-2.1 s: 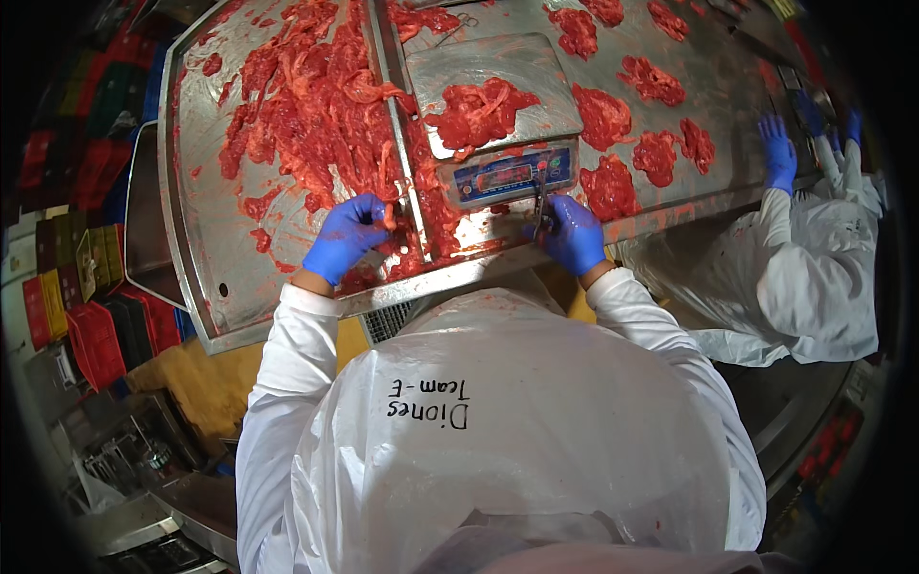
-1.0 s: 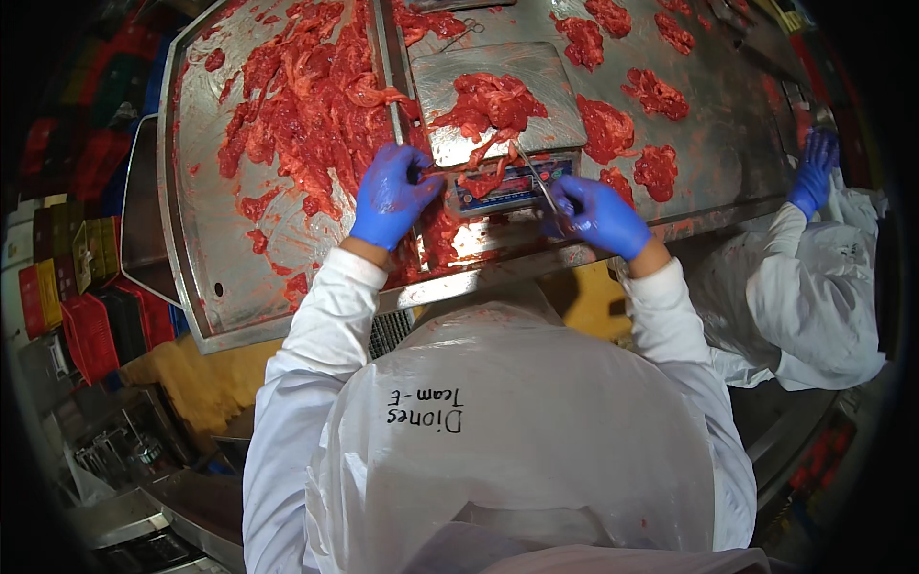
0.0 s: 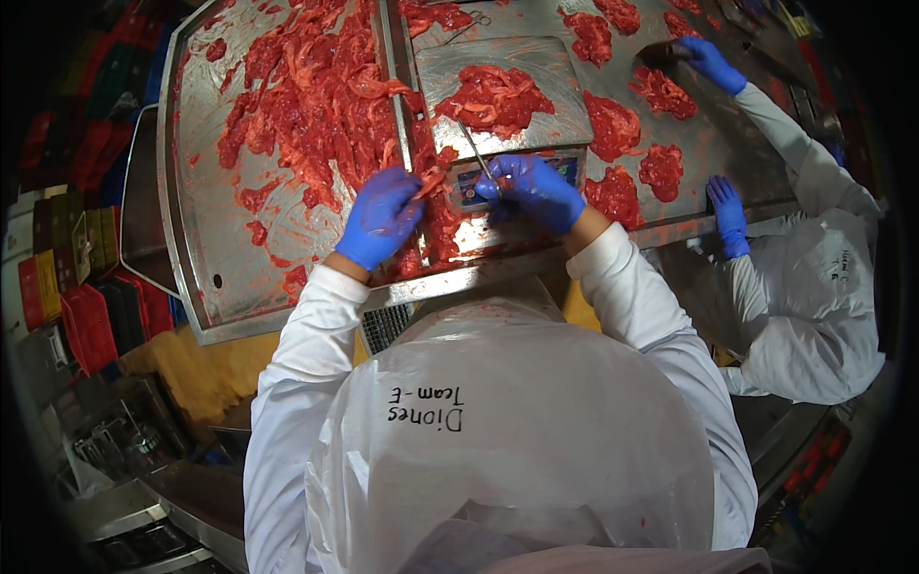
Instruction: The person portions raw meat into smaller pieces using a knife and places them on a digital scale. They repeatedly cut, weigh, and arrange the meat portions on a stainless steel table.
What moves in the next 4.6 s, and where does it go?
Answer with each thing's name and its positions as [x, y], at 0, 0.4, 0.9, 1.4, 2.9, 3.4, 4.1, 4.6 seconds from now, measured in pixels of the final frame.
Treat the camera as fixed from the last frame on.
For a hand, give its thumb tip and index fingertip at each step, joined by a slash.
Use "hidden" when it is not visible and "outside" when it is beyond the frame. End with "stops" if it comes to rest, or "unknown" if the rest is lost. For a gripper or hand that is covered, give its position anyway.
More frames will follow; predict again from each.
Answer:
metal scissors: [481, 161] [572, 188] [512, 162] hidden [555, 207] [558, 210] [551, 205] [547, 206]
ragged raw meat portion: [494, 100] [494, 100] [494, 100] [622, 72] [670, 103] stops
curled raw meat portion: hidden hidden hidden hidden hidden hidden [509, 97] [489, 93]
left hand: [418, 203]/[420, 188] [321, 220]/[312, 204] [445, 151]/[443, 122] [388, 207]/[377, 177] [429, 271]/[412, 246] [362, 277]/[355, 257] [490, 116]/[494, 90] [366, 289]/[369, 277]
right hand: [476, 187]/[483, 197] [569, 212]/[559, 211] [528, 164]/[513, 183] [544, 69]/[575, 44] [541, 231]/[561, 219] [544, 232]/[562, 219] [548, 235]/[559, 218] [539, 237]/[559, 228]

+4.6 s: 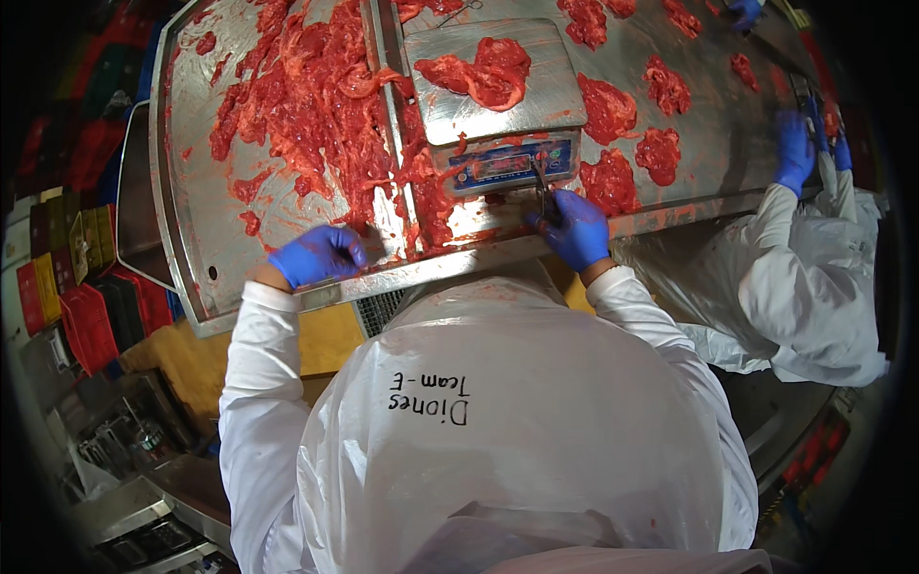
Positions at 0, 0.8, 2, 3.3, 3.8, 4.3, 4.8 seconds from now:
metal scissors: [541, 189] [591, 136] hidden [569, 188] [564, 179] stops
curled raw meat portion: [481, 75] [481, 75] [485, 93] [623, 68] stops
left hand: [360, 275]/[363, 263] [384, 101]/[354, 61] [482, 144]/[439, 60] [324, 262]/[300, 234] [327, 256]/[305, 234] [326, 256]/[305, 235] [338, 243]/[304, 218]
right hand: [533, 220]/[554, 211] [556, 152]/[558, 137] [468, 75]/[481, 34] [547, 210]/[562, 202] [548, 202]/[569, 192] [547, 201]/[569, 192] [548, 206]/[570, 199]

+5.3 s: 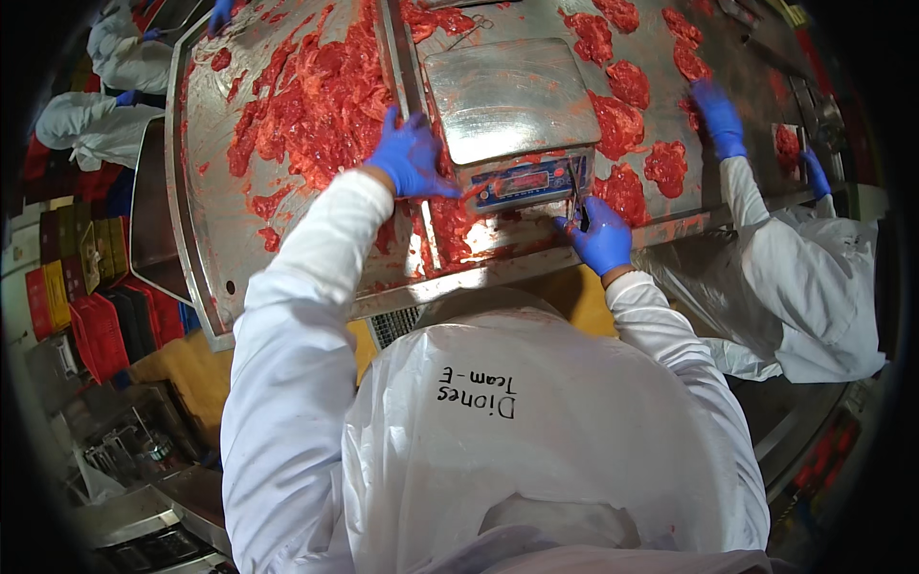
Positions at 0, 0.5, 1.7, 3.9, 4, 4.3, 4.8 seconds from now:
metal scissors: [576, 197] [575, 192] [541, 139] [618, 114] [625, 113] [626, 36] [635, 111]
long raw meat portion: hidden [469, 223] [522, 86] [517, 96] [517, 96] [517, 96] [616, 130]
left hand: [450, 197]/[443, 137] [463, 223]/[469, 215] [480, 147]/[475, 137] [366, 152]/[365, 148] [345, 173]/[341, 170] [423, 170]/[375, 117] [605, 176]/[610, 126]
right hand: [560, 222]/[581, 212] [559, 219]/[580, 207] [556, 173]/[556, 175] [590, 154]/[587, 144] [602, 150]/[598, 143] [597, 58]/[600, 45] [607, 131]/[604, 111]

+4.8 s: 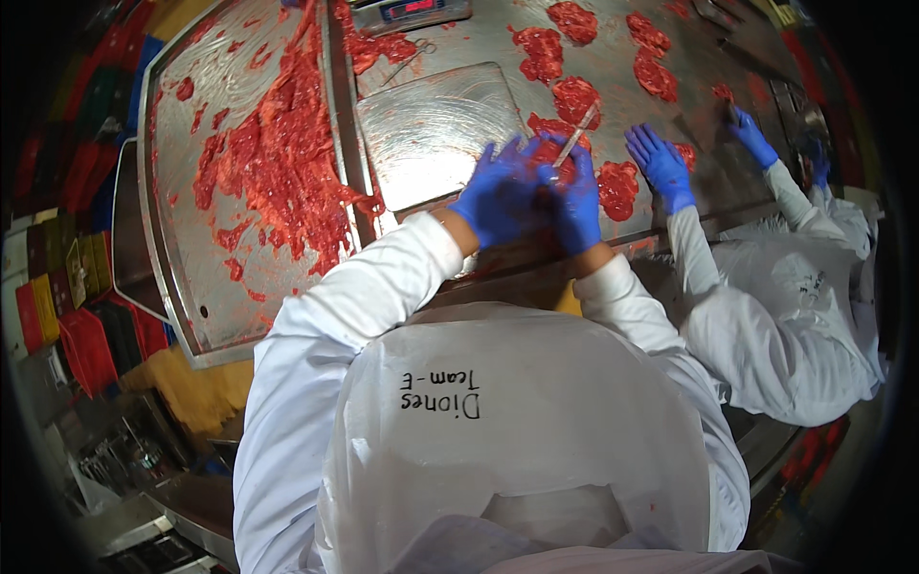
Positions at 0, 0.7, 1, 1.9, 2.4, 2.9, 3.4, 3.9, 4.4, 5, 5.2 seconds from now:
metal scissors: [572, 141] [574, 167] [498, 257] [500, 244] [447, 173] [432, 196] [437, 216] [492, 177] [493, 245] [572, 134] [574, 134]
thick raw meat portion: hidden hidden hidden [454, 122] [443, 142] [442, 147] [442, 147] [442, 147] [442, 147] [442, 147] [483, 138]
small meat chunk: hidden hidden hidden hidden hidden [395, 188] [365, 210] hidden hidden hidden hidden
left hand: [540, 208]/[547, 156] [330, 216]/[319, 201] [357, 284]/[354, 274] [468, 167]/[470, 131] [397, 187]/[385, 166] [398, 203]/[392, 195] [346, 226]/[346, 208] [395, 177]/[396, 157] [373, 210]/[369, 190] [410, 188]/[368, 121] [498, 192]/[471, 117]
right hand: [537, 166]/[540, 141] [550, 190]/[557, 165] [494, 276]/[499, 250] [494, 271]/[507, 251] [454, 214]/[451, 218] [431, 217]/[435, 229] [449, 246]/[441, 246] [496, 209]/[480, 206] [512, 267]/[491, 249] [544, 169]/[543, 158] [561, 144]/[555, 137]

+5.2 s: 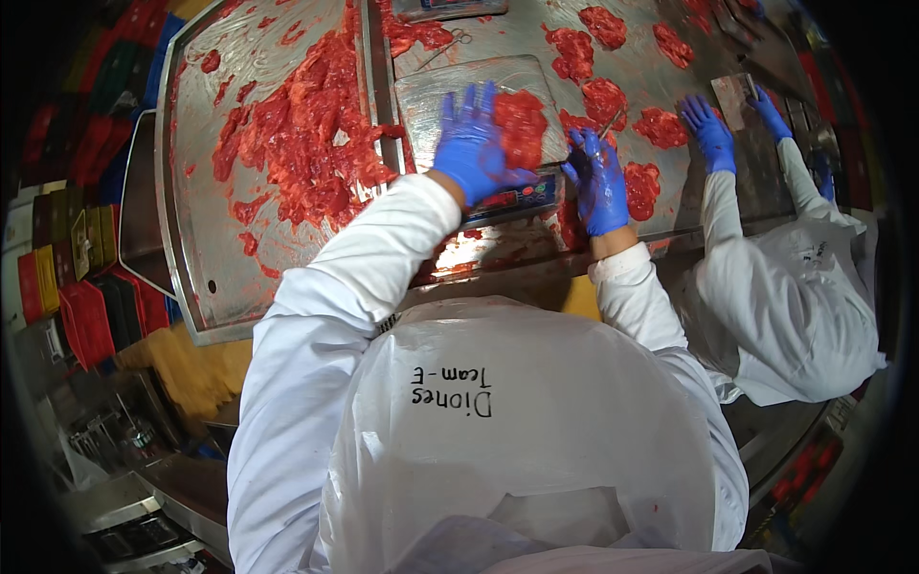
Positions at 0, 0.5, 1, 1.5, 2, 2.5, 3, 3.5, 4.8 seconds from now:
metal scissors: [605, 131] [692, 151] [610, 197] [524, 245] [519, 239] [523, 244] [516, 246] [610, 207] [483, 266]
thick raw meat portion: [518, 126] [663, 177] [683, 190] [683, 190] [683, 190] [683, 190] [683, 190] [683, 190] hidden
stringy raw meat portion: hidden hidden hidden hidden [369, 285] [463, 123] stops
left hand: [528, 182]/[506, 106] [458, 149]/[453, 108] [362, 237]/[359, 216] [368, 220]/[371, 200] [384, 298]/[398, 284] [383, 140]/[383, 135] [388, 277]/[391, 270] [336, 193]/[333, 178] [360, 235]/[360, 225]
right hand: [593, 139]/[585, 133] [679, 158]/[666, 144] [536, 250]/[540, 216] [514, 268]/[528, 248] [511, 266]/[526, 246] [511, 264]/[522, 238] [507, 266]/[526, 246] [583, 218]/[583, 206] [497, 292]/[489, 261]

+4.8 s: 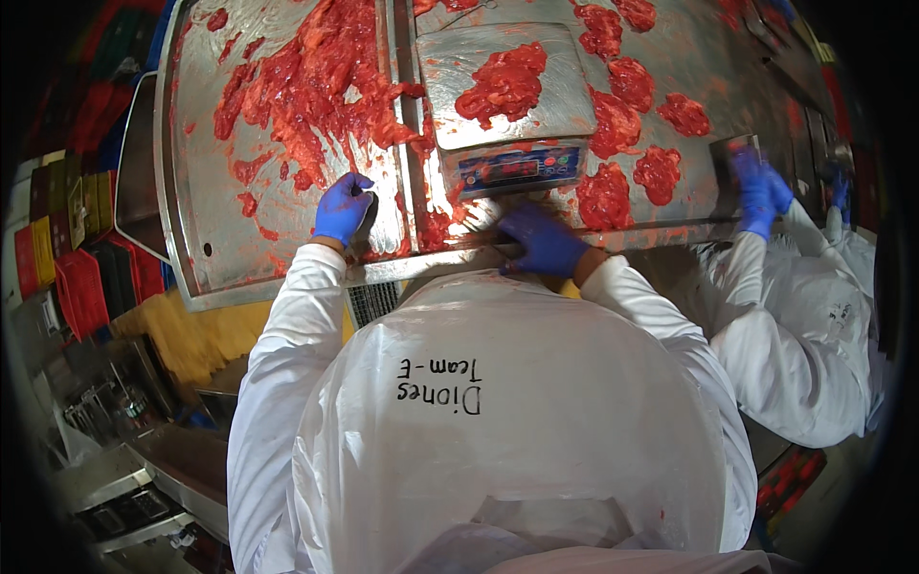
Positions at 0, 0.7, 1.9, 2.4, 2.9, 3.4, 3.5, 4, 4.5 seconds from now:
metal scissors: [495, 237] [641, 135] [656, 134] [666, 136] [551, 216] stops
stringy raw meat portion: [503, 85] [503, 85] [637, 138] hidden hidden hidden hidden hidden hidden
fatty raw meat strip: hidden hidden hidden hidden [315, 104] [413, 146] [442, 135] [512, 87] [512, 87]
left hand: [366, 198]/[367, 188] [370, 204]/[371, 190] [597, 175]/[604, 107] [406, 139]/[389, 105] [336, 135]/[334, 127] [397, 175]/[392, 170] [430, 150]/[431, 141] [395, 162]/[390, 151] [459, 89]/[465, 62]
right hand: [508, 265]/[502, 232] [619, 155]/[620, 139] [641, 135]/[616, 122] [648, 131]/[658, 119] [547, 237]/[560, 202] [541, 229]/[560, 195] [541, 227]/[559, 194] [539, 231]/[554, 197] [536, 230]/[551, 199]

